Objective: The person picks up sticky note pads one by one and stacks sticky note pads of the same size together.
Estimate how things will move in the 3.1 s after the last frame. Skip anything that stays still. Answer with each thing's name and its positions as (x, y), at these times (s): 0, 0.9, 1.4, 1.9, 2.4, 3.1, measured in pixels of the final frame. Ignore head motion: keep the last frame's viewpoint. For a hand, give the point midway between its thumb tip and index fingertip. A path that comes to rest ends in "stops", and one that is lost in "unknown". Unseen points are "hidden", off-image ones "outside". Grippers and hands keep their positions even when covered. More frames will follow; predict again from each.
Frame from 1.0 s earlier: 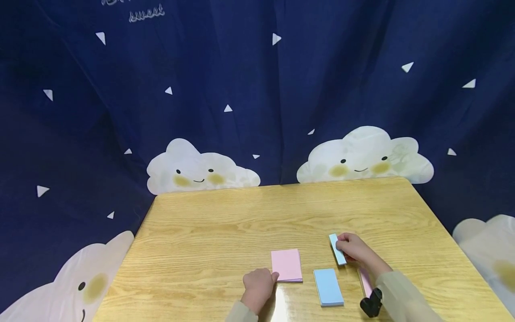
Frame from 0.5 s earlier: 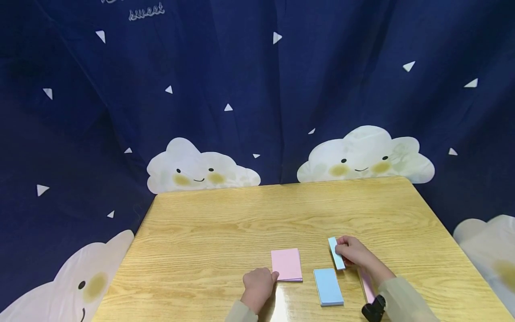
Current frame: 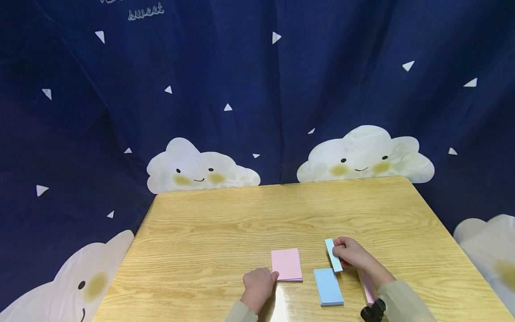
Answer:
narrow light blue sticky note pad: (334, 255) (355, 266) (367, 276) (369, 283) (369, 283) hidden
right hand: (335, 250) (357, 261) (368, 271) (370, 277) (371, 276) unknown

